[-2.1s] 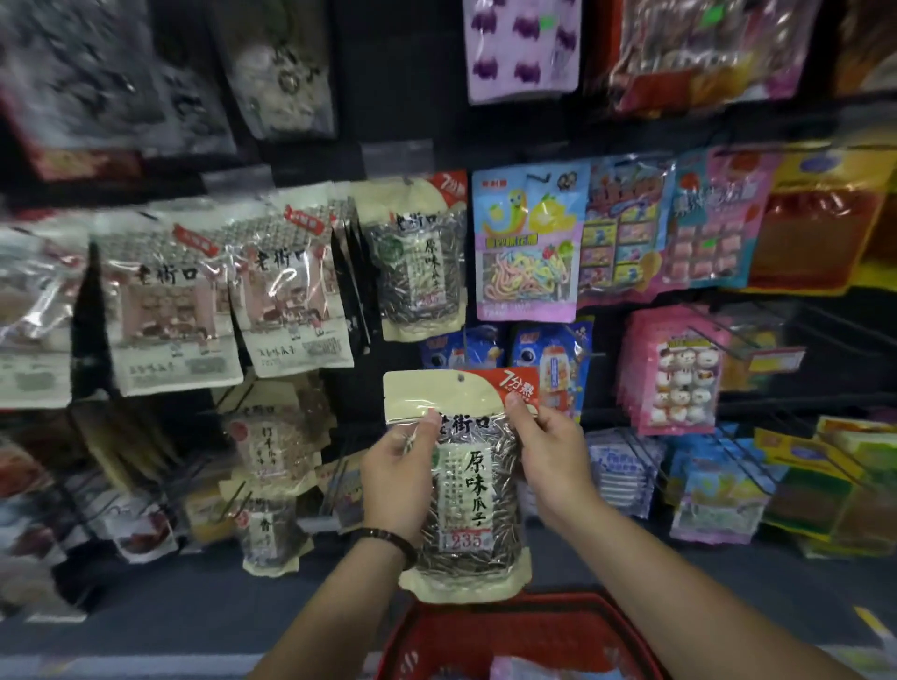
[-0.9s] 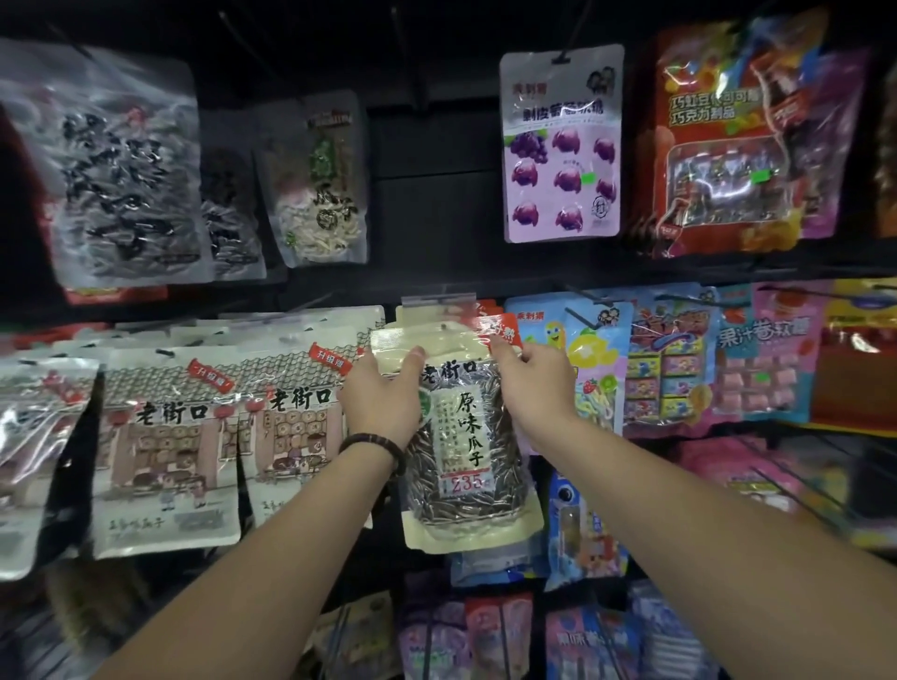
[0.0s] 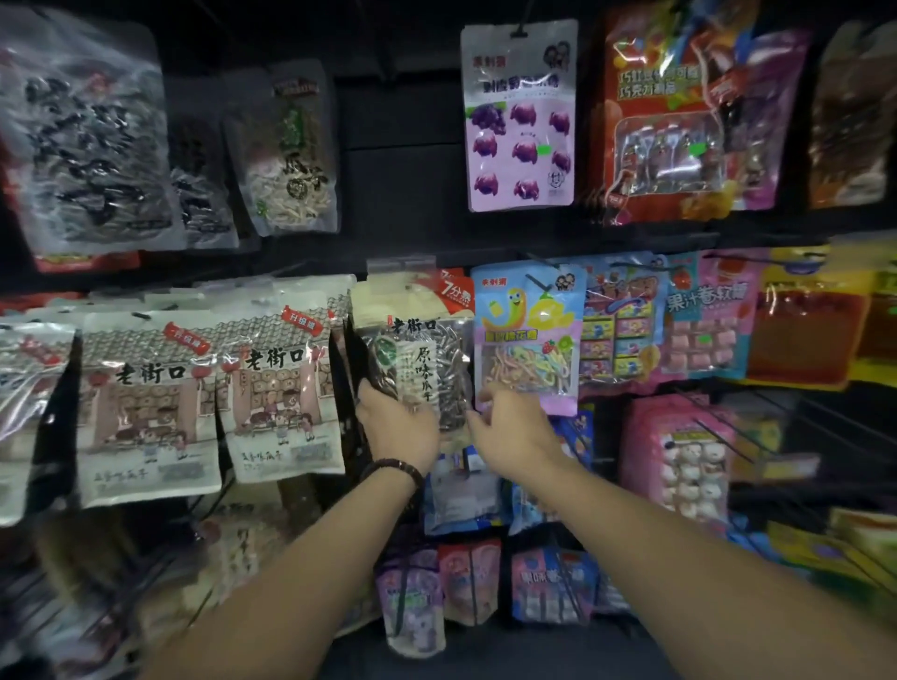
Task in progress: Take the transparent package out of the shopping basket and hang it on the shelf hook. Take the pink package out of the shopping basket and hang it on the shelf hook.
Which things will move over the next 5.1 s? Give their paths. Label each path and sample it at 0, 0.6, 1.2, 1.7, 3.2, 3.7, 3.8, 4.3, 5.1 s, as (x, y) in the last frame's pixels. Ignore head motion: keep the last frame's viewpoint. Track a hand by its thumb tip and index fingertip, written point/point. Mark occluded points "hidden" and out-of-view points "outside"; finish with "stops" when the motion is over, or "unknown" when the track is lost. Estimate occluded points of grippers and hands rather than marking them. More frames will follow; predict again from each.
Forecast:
pink and blue marshmallow bag: hidden outside outside outside (562, 577) (571, 591) (569, 583) (579, 494) (568, 377)
left hand: (418, 403)/(363, 382) outside outside outside (603, 629)/(562, 573) (513, 556)/(521, 549) (514, 549)/(520, 543) (521, 413)/(527, 415) (502, 291)/(492, 334)
right hand: (470, 410)/(478, 400) outside outside outside (564, 625)/(549, 578) (608, 531)/(615, 521) (612, 525)/(616, 520) (616, 396)/(622, 396) (581, 284)/(591, 304)

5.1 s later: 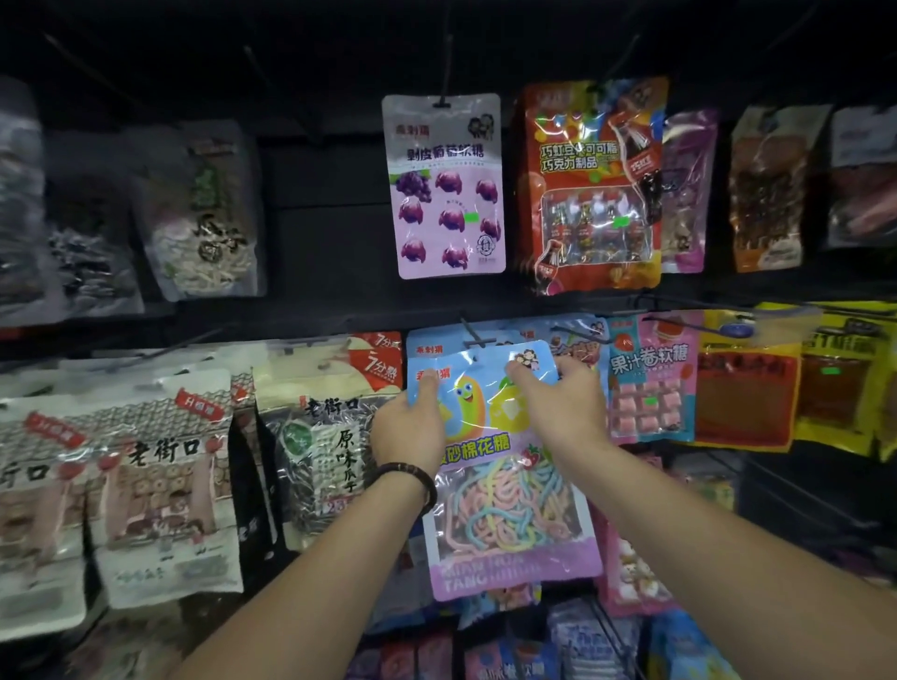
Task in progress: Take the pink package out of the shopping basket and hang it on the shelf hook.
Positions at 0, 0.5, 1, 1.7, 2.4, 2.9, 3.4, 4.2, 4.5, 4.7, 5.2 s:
pink and blue marshmallow bag: (498, 470) (496, 461) (475, 416) (475, 528) stops
left hand: (429, 368)/(416, 420) (424, 370)/(426, 398) (428, 401)/(418, 414) outside outside outside outside outside outside outside outside
right hand: (513, 361)/(525, 381) (510, 360)/(531, 377) (508, 379)/(533, 388) outside outside outside outside outside outside outside outside

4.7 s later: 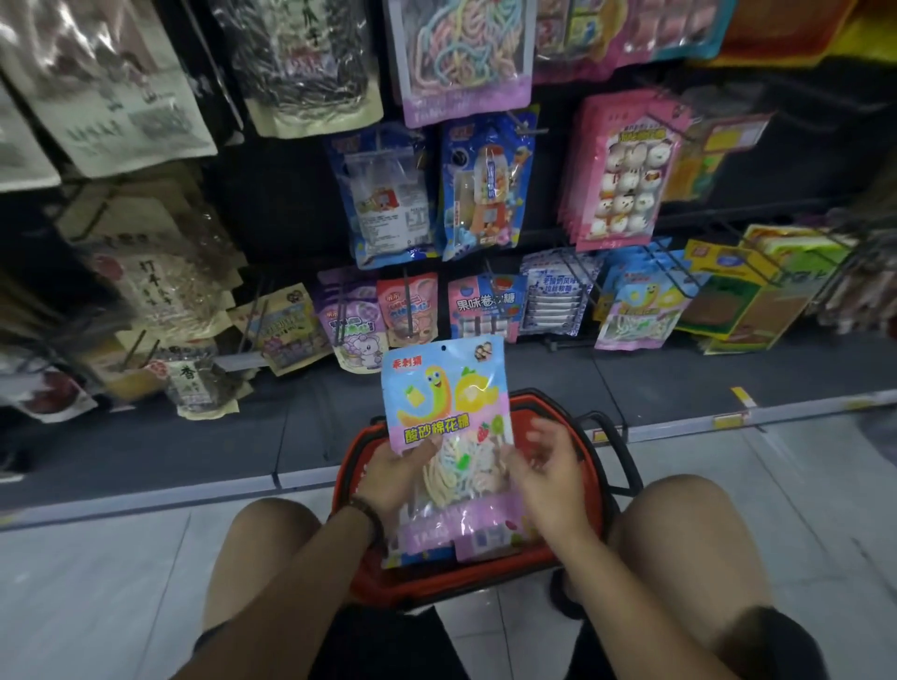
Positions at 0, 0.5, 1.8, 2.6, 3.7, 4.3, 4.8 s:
pink and blue marshmallow bag: (450, 442) (476, 419) outside outside (477, 4) stops
pink and blue marshmallow bag: (488, 544) (488, 544) (488, 544) (488, 544) (488, 544) (485, 502) (492, 477)
left hand: (439, 433)/(442, 429) (441, 381)/(442, 371) outside outside (440, 386)/(447, 370) (463, 483)/(446, 484) (467, 480)/(467, 482)
right hand: (501, 448)/(521, 426) (523, 392)/(517, 381) outside outside (515, 350)/(526, 371) (506, 496)/(504, 498) (494, 481)/(498, 499)

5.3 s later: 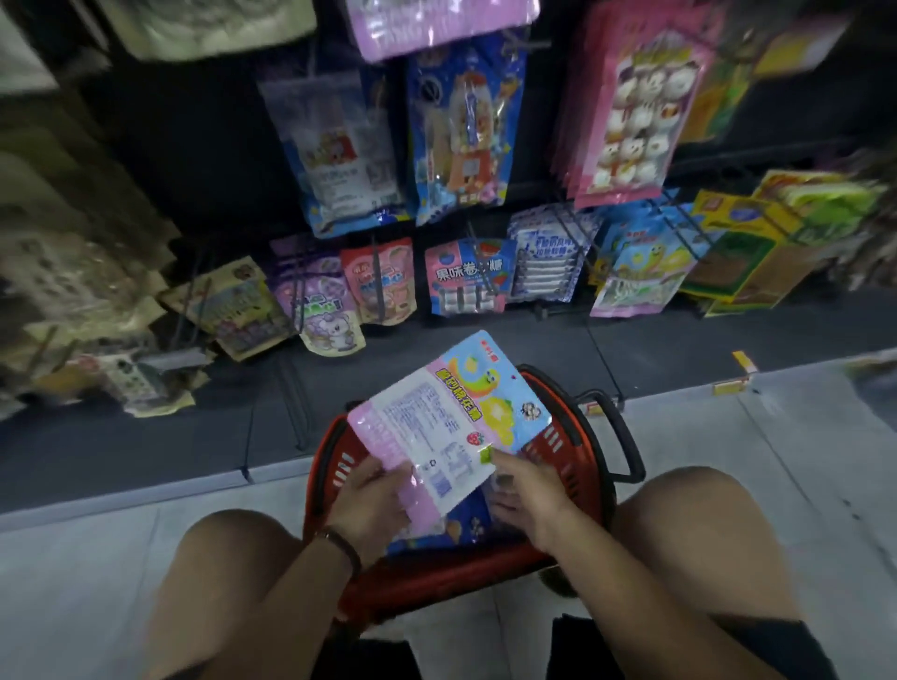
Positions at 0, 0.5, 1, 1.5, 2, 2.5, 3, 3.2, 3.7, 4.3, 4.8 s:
pink and blue marshmallow bag: (448, 428) (484, 448) (465, 392) (472, 395) (478, 242) outside outside outside outside (443, 41) (443, 41)
blue candy machine package: (448, 530) (448, 530) (448, 530) (448, 530) (448, 530) (448, 530) (448, 530) (448, 530) (448, 530) (448, 530) (435, 502)
left hand: (410, 471)/(417, 459) (437, 481)/(396, 446) (481, 427)/(473, 390) (434, 388)/(428, 366) (411, 181)/(414, 170) outside outside outside outside outside (415, 482)/(412, 465)
right hand: (484, 456)/(489, 460) (525, 439)/(516, 429) (467, 426)/(442, 428) (507, 349)/(508, 329) (539, 120)/(535, 105) outside outside outside outside (536, 35)/(556, 1) (492, 472)/(494, 484)

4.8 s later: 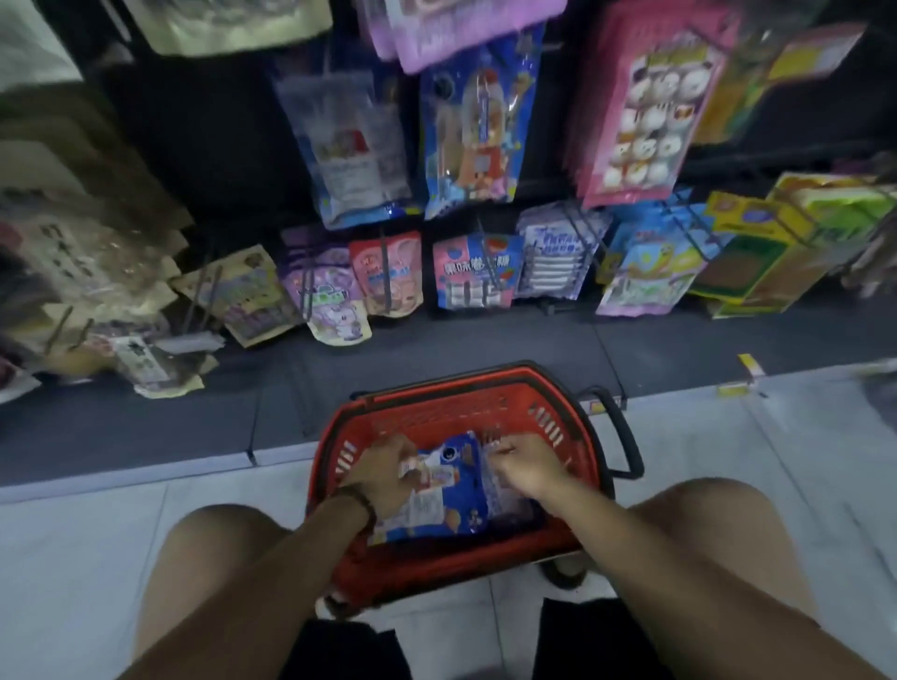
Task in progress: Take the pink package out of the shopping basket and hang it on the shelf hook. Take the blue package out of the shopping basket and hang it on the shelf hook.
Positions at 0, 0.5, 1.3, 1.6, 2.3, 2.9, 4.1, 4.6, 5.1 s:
blue candy machine package: (435, 491) (429, 477) (430, 458) (476, 463) (502, 440) (467, 454) (523, 208) (526, 184) (513, 171)
left hand: (416, 471)/(414, 455) (422, 478)/(411, 475) (417, 451)/(392, 440) (438, 472)/(442, 438) (471, 456)/(415, 422) (433, 428)/(436, 400) (484, 116)/(489, 148) (481, 99)/(488, 137) (460, 90)/(468, 132)
right hand: (492, 464)/(493, 476) (460, 508)/(477, 479) (453, 469)/(442, 462) (527, 417)/(509, 412) (517, 447)/(521, 422) (530, 413)/(528, 390) (564, 111)/(559, 160) (564, 74)/(565, 137) (553, 82)/(560, 120)

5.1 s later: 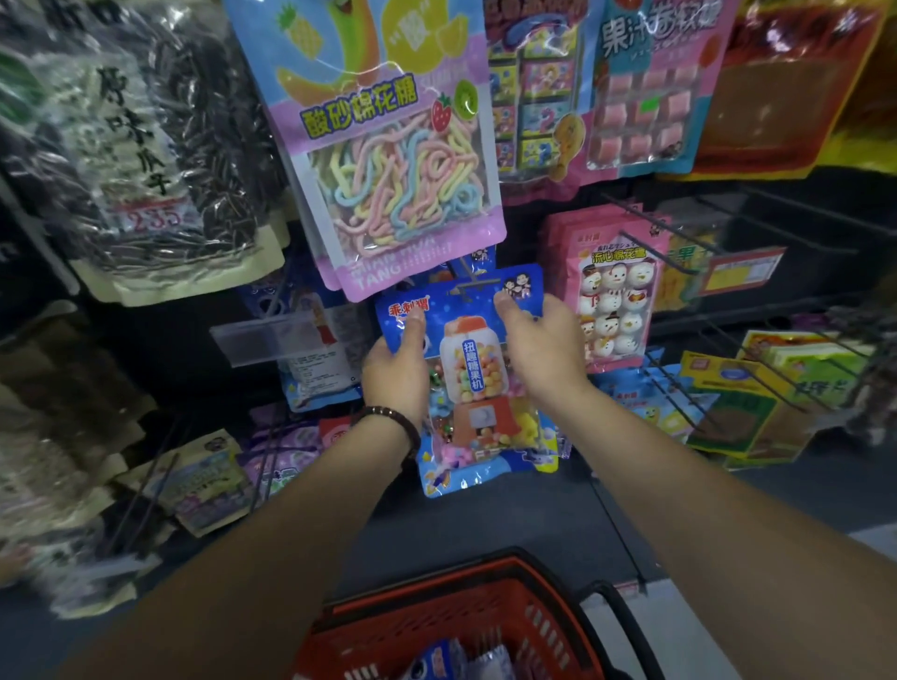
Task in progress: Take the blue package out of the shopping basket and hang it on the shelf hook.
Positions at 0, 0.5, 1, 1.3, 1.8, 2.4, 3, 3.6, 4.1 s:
blue candy machine package: (469, 379) (457, 337) (452, 344) stops
blue candy machine package: (435, 663) (435, 663) (435, 663) (435, 663) outside outside outside (429, 637) (424, 609)
left hand: (413, 306)/(425, 338) (403, 284)/(392, 326) (414, 546)/(407, 539) outside outside outside outside/(385, 667) outside/(386, 660) (392, 672)/(379, 603)
right hand: (503, 294)/(514, 325) (495, 283)/(514, 303) (491, 481)/(496, 473) outside outside outside outside/(458, 679) (444, 672)/(447, 638) (505, 595)/(512, 549)

